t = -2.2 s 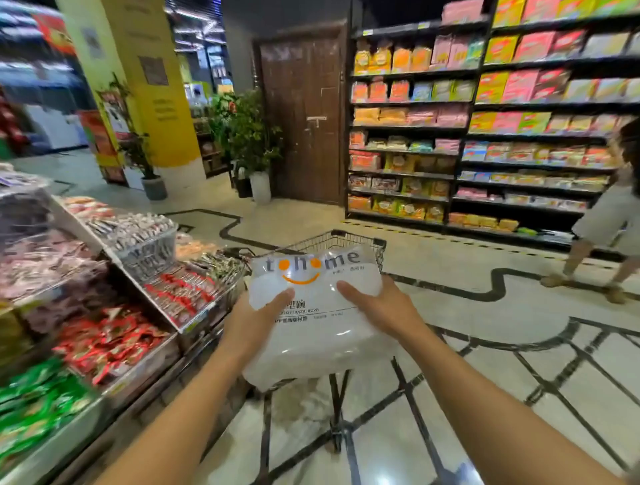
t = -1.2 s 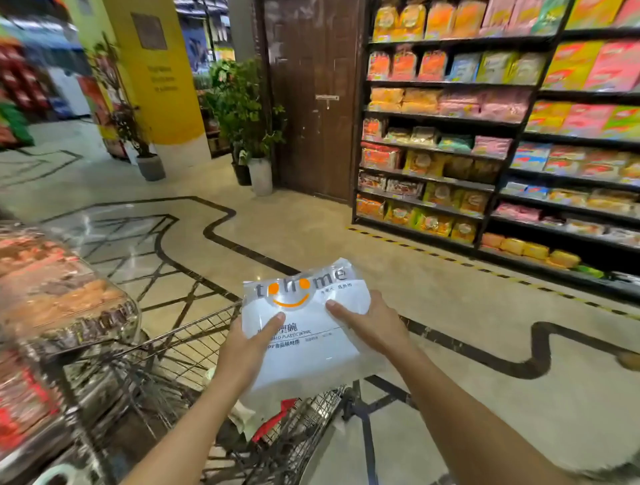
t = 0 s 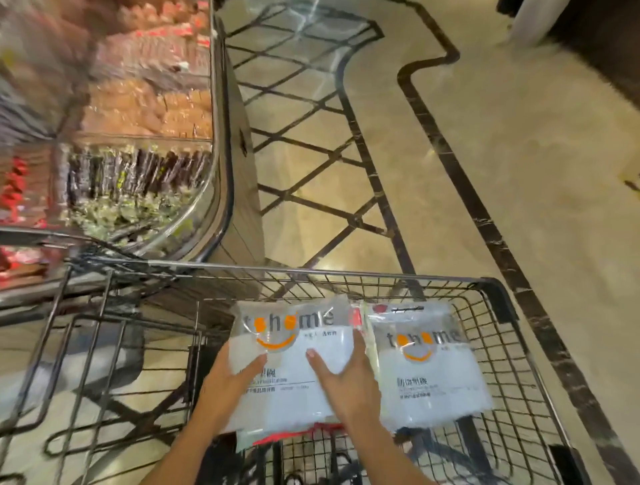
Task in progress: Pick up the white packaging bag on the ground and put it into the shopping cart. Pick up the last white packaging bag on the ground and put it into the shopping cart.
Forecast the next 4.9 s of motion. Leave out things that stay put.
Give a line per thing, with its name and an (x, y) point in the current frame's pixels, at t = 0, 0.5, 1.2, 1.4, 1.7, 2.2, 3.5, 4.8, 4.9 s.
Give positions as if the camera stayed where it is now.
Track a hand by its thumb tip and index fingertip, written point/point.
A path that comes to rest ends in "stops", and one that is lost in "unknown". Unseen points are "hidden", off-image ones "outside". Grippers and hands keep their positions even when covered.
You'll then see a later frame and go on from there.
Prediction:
white tohome packaging bag with orange smile logo: (290, 365) (278, 360) hidden hidden hidden hidden hidden hidden hidden
left hand: (267, 358)/(252, 343) (245, 346)/(212, 323) unknown
right hand: (311, 347)/(356, 326) (295, 325)/(345, 296) unknown

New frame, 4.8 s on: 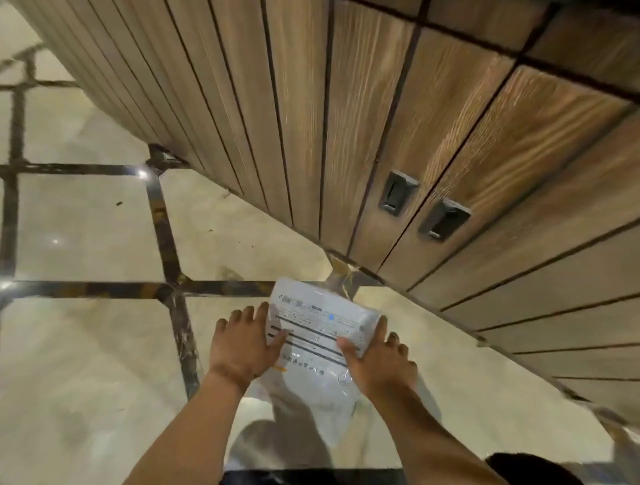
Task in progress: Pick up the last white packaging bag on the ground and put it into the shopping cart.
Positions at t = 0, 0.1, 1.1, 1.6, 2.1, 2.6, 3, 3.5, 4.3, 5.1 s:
white packaging bag with black stripes and text: (315, 350) (315, 347) outside hidden hidden hidden hidden hidden hidden hidden
right hand: (340, 336)/(387, 314) (339, 333)/(393, 326) unknown

